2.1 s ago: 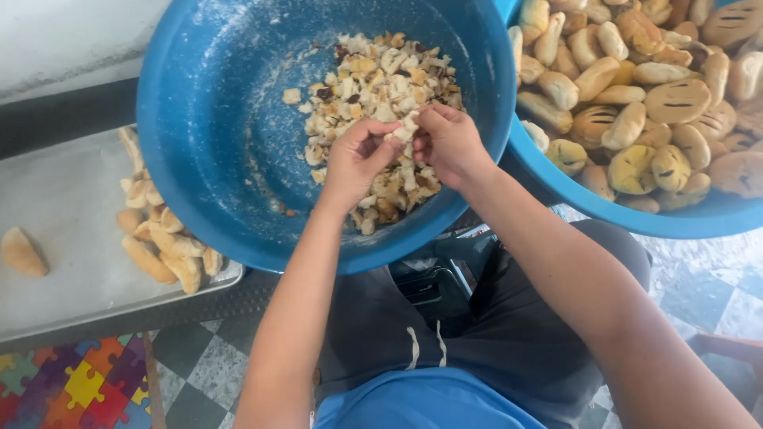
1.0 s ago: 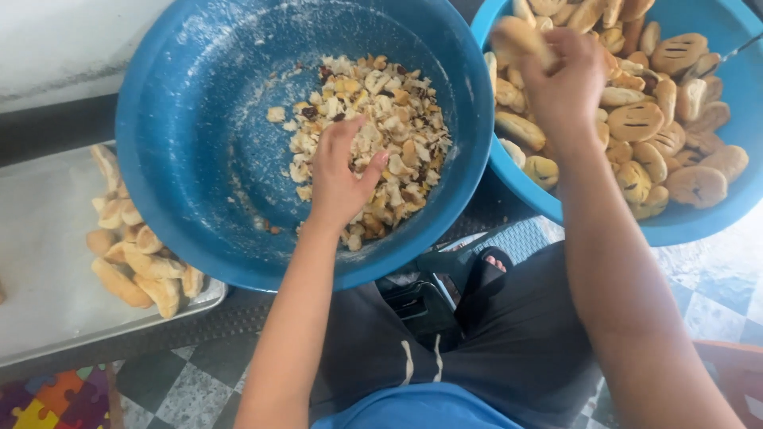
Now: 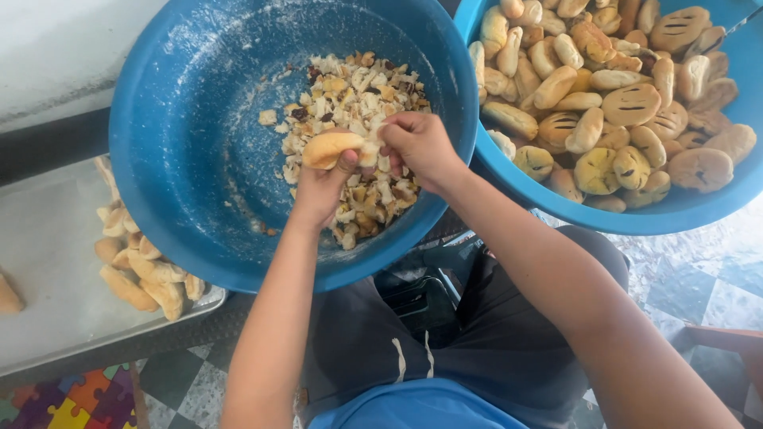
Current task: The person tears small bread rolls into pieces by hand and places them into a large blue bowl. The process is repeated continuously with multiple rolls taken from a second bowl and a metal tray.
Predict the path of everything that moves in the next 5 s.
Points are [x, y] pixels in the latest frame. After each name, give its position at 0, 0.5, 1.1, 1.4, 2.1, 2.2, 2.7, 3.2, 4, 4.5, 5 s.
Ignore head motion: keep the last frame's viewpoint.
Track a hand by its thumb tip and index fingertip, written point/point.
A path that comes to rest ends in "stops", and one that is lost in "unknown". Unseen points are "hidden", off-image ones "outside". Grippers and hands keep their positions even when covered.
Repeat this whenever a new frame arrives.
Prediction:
oblong golden bread roll with yellow filling: [335, 149] [339, 154] [305, 149] [316, 148] [330, 158] [331, 160] [339, 153] [348, 155] [342, 158] [327, 152] [347, 166]
left hand: [359, 151]/[358, 141] [379, 165]/[363, 134] [318, 144]/[326, 130] [333, 142]/[336, 129] [364, 155]/[358, 149] [363, 158]/[360, 155] [355, 144]/[357, 141] [363, 152]/[360, 137] [368, 154]/[366, 144] [315, 131]/[337, 131] [336, 140]/[356, 158]
right hand: [384, 134]/[374, 134] [377, 158]/[368, 139] [390, 115]/[384, 108] [363, 163]/[360, 133] [371, 164]/[360, 157] [373, 167]/[368, 168] [391, 151]/[379, 130] [380, 145]/[369, 141] [375, 161]/[368, 162] [386, 143]/[361, 125] [356, 171]/[368, 181]

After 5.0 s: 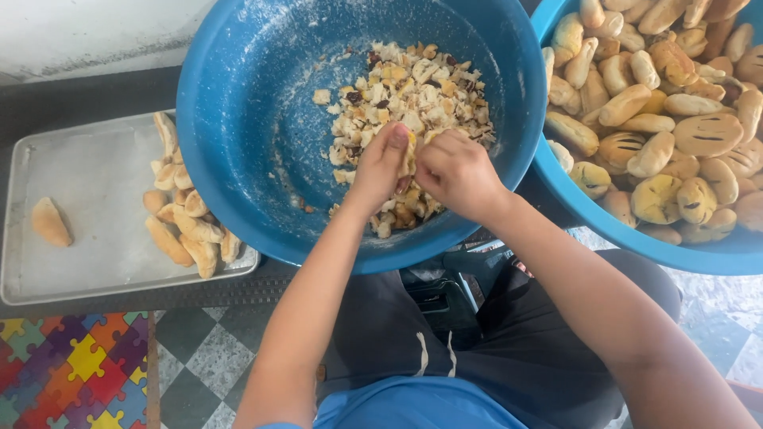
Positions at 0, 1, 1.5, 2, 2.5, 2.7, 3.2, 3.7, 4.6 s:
oblong golden bread roll with yellow filling: [408, 153] [414, 152] [412, 162] [417, 159] [419, 155] [415, 152] [424, 149] [413, 145] [415, 158]
left hand: [400, 125]/[414, 146] [412, 127]/[420, 145] [412, 130]/[415, 158] [413, 132]/[414, 157] [414, 128]/[414, 150] [406, 126]/[412, 149] [421, 137]/[420, 159] stops
right hand: [414, 160]/[424, 171] [429, 156]/[428, 151] [420, 171]/[418, 152] [429, 153]/[420, 156] [467, 115]/[453, 113] [463, 138]/[445, 121] [438, 140]/[435, 137] [443, 138]/[442, 130] [449, 121]/[452, 128]

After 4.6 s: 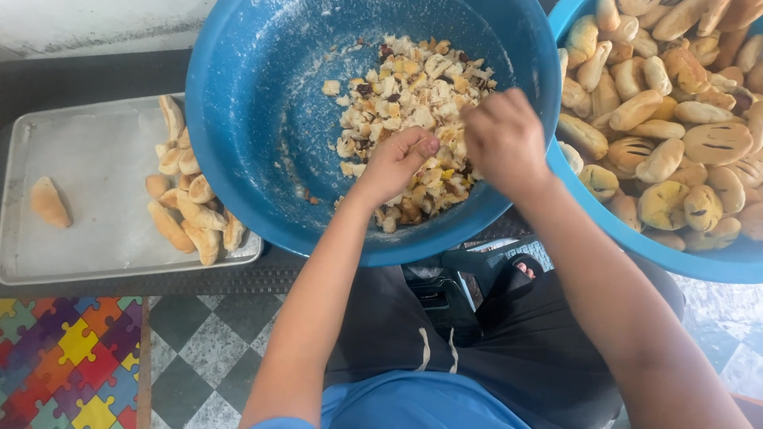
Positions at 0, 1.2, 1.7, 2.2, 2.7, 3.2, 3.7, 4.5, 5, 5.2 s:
oblong golden bread roll with yellow filling: [427, 153] [440, 130] [433, 129] [437, 140] [421, 125] [440, 132] [418, 132] [423, 139] [418, 159] hidden
left hand: [436, 135]/[436, 150] [433, 130]/[437, 118] [434, 133]/[431, 115] [433, 134]/[432, 132] [416, 123]/[417, 111] [440, 135]/[439, 127] [429, 135]/[428, 125] [419, 133]/[415, 139] [422, 148]/[418, 160] [431, 149]/[428, 144]
right hand: [465, 116]/[466, 124] [456, 117]/[455, 115] [444, 149]/[440, 108] [439, 152]/[440, 134] [452, 139]/[440, 116] [450, 134]/[439, 130] [478, 107]/[475, 116] [428, 147]/[431, 138] [443, 150]/[445, 152] [460, 142]/[450, 134]

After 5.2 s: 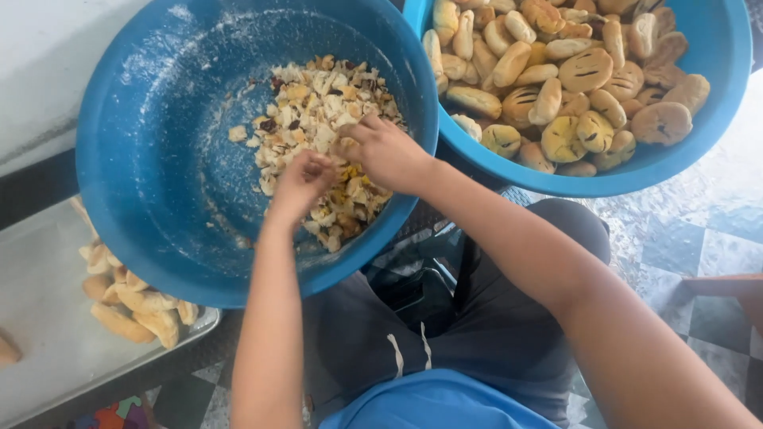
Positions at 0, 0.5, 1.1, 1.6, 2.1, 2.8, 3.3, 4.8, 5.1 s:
oblong pale bread roll with yellow filling: [546, 101] [545, 110] [459, 67] [341, 159] [327, 152] [330, 157] [332, 159] [326, 162] [338, 172]
left hand: [334, 168]/[331, 165] [331, 172]/[327, 159] [352, 165]/[326, 127] [351, 171]/[336, 148] [337, 160]/[320, 140] [333, 163]/[323, 143] [345, 167]/[331, 141] [325, 157]/[325, 147] [334, 163]/[338, 170]
right hand: [355, 154]/[343, 151] [544, 88]/[585, 71] [465, 93]/[467, 56] [359, 165]/[357, 154] [372, 132]/[352, 129] [373, 124]/[363, 121] [355, 155]/[353, 145] [344, 171]/[336, 148] [353, 171]/[344, 162]

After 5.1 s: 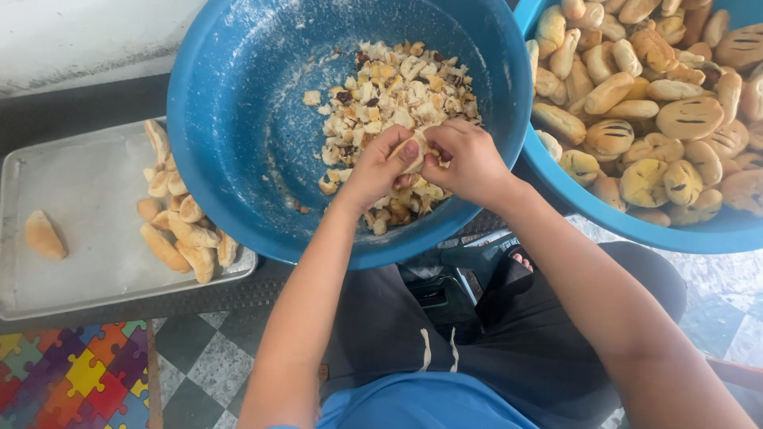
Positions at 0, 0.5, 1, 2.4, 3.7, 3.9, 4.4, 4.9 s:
oblong pale bread roll with yellow filling: [412, 153] [415, 156] [411, 160] [402, 143] [401, 136] [402, 139] [409, 158] [403, 155]
left hand: [418, 143]/[417, 150] [420, 140]/[420, 152] [415, 133]/[415, 159] [418, 132]/[410, 126] [411, 137]/[413, 117] [396, 127]/[404, 131] [401, 130]/[401, 151] [386, 118]/[399, 131]
right hand: [430, 155]/[425, 144] [447, 136]/[439, 127] [422, 155]/[416, 155] [440, 135]/[432, 125] [441, 125]/[433, 117] [442, 137]/[427, 115] [413, 162]/[411, 153] [446, 148]/[419, 133]

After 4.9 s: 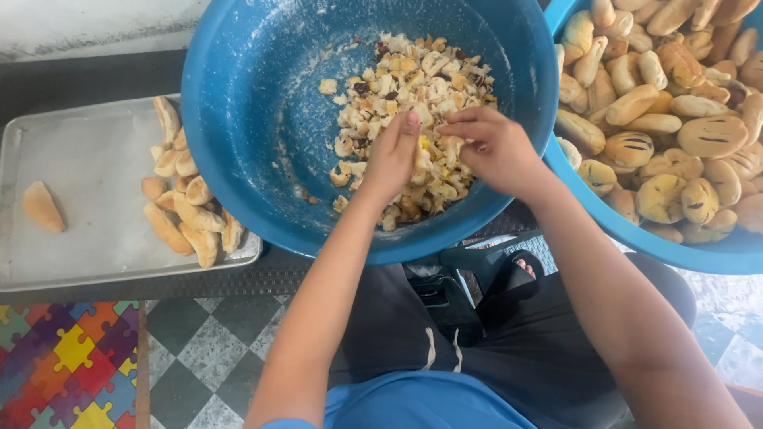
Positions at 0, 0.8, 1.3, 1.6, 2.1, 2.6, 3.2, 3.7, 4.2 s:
oblong pale bread roll with yellow filling: [422, 153] [424, 144] [430, 146] [431, 153] [427, 140] [431, 140] [435, 140] [441, 148] [427, 132]
left hand: [408, 113]/[419, 127] [421, 109]/[417, 139] [447, 133]/[439, 136] [430, 119]/[440, 147] [417, 122]/[425, 124] [423, 135]/[438, 122] [448, 146]/[447, 149] [440, 138]/[444, 146] [427, 125]/[433, 127]
right hand: [468, 149]/[442, 131] [462, 124]/[455, 117] [436, 150]/[438, 144] [444, 144]/[437, 143] [439, 169]/[438, 129] [445, 161]/[450, 176] [451, 162]/[437, 129] [445, 151]/[443, 148] [470, 142]/[450, 117]

